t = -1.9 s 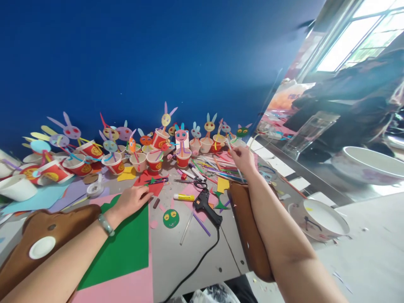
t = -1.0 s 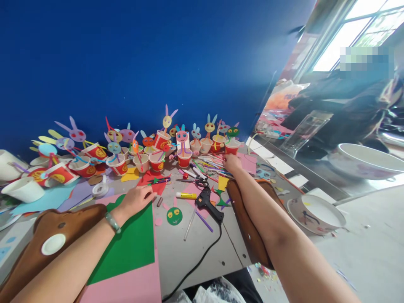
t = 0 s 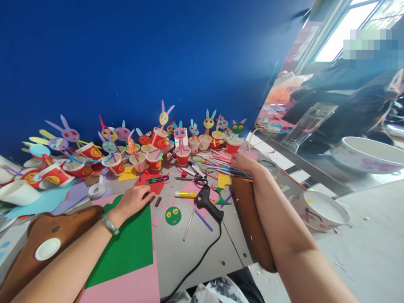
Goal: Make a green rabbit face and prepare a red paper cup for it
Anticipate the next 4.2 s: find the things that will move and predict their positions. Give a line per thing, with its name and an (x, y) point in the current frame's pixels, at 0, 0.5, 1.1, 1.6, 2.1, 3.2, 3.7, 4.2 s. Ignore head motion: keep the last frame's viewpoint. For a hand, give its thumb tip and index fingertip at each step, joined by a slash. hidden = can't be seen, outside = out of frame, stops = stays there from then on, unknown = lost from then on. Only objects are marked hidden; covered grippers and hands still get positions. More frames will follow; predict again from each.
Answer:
left hand: (153, 193)/(149, 197) (153, 193)/(149, 198) (154, 193)/(148, 198) (154, 193)/(148, 198) (154, 193)/(149, 197) (159, 191)/(165, 184) (141, 172)/(147, 179) (141, 172)/(146, 182)
right hand: (231, 161)/(231, 163) (227, 166)/(229, 164) (227, 165)/(230, 167) (226, 167)/(227, 162) (225, 167)/(226, 162) (163, 187)/(159, 180) (166, 164)/(167, 158) (183, 154)/(185, 154)

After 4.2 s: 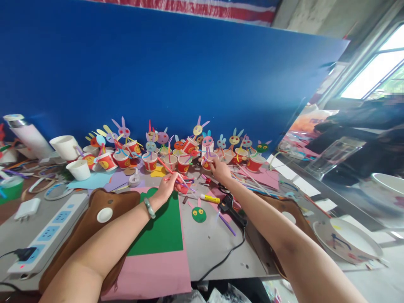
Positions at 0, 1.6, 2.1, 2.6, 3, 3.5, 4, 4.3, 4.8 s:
red paper cup with blue-eared pink rabbit: (208, 161) hidden (269, 157) stops
bunch of red and purple straws: (179, 178) (180, 180) (180, 180) (179, 179) (179, 179) (178, 178) (173, 169) (171, 170) (175, 170)
left hand: (179, 171)/(180, 180) (182, 176)/(182, 187) (182, 176)/(182, 187) (182, 174)/(182, 184) (183, 173)/(182, 182) (180, 170)/(182, 176) (173, 164)/(174, 168) stops

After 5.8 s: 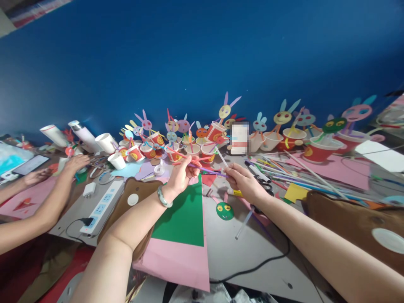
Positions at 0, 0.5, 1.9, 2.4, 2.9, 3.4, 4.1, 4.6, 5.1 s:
bunch of red and purple straws: (199, 167) (195, 163) (204, 163) (203, 167) (206, 160) (203, 167) (202, 168) (201, 172) (207, 180)
white straw: (224, 162) (225, 162) (233, 158) (224, 163) (238, 158) (220, 167) (220, 168) (216, 168) (214, 173)
left hand: (192, 154)/(198, 158) (189, 152)/(194, 155) (193, 156)/(202, 160) (204, 165)/(212, 169) (195, 157)/(201, 157) (208, 168)/(216, 174) (197, 160)/(207, 157) (196, 159)/(203, 166) (207, 166)/(213, 173)
right hand: (223, 165)/(226, 173) (220, 169)/(226, 176) (227, 161)/(224, 170) (220, 169)/(219, 177) (231, 158)/(233, 165) (216, 173)/(217, 181) (214, 177)/(217, 185) (215, 175)/(213, 185) (213, 179)/(207, 192)

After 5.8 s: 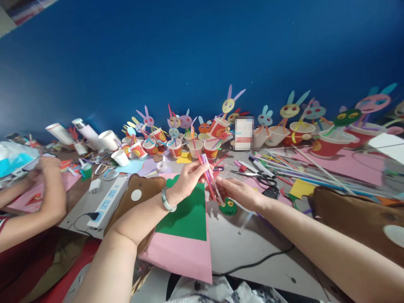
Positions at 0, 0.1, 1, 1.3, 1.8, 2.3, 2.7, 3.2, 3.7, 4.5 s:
right hand: (215, 178)/(210, 194) (216, 176)/(210, 194) (211, 185)/(216, 199) (212, 185)/(217, 199) (211, 185)/(216, 200) (214, 179)/(215, 196) (211, 190)/(212, 197) (212, 185)/(214, 189) (217, 186)/(214, 191) (215, 186)/(213, 184)

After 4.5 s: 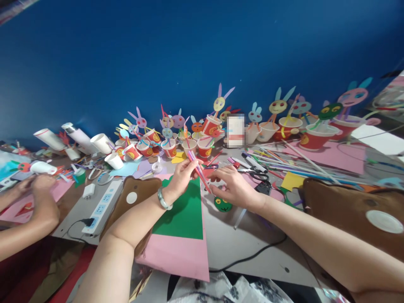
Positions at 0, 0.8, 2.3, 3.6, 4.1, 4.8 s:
bunch of red and purple straws: (199, 171) (204, 176) (204, 183) (208, 196) stops
left hand: (199, 160)/(203, 165) (205, 164)/(213, 166) (204, 163)/(209, 174) (217, 176)/(222, 190) (221, 184)/(219, 197) (216, 180)/(219, 189)
right hand: (209, 184)/(207, 182) (203, 187)/(211, 197) (205, 183)/(208, 177) (212, 176)/(208, 173) (207, 186)/(207, 178) (209, 191)/(199, 174)

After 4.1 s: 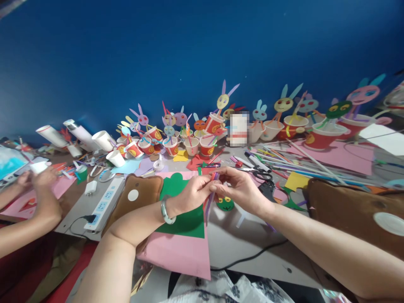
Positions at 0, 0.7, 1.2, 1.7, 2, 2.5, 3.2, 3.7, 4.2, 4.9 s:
left hand: (225, 183)/(222, 196) (219, 179)/(222, 189) (223, 185)/(221, 191) (220, 180)/(221, 187) (220, 181)/(223, 188) (223, 183)/(222, 188) (223, 182)/(223, 188) (222, 179)/(222, 186) (221, 178)/(223, 187) (223, 181)/(224, 189)
right hand: (210, 186)/(210, 177) (212, 190)/(202, 173) (211, 187)/(200, 171) (213, 190)/(199, 170) (213, 189)/(200, 171) (211, 189)/(200, 170) (211, 191)/(200, 170) (210, 190)/(200, 170) (211, 192)/(200, 170) (211, 190)/(200, 176)

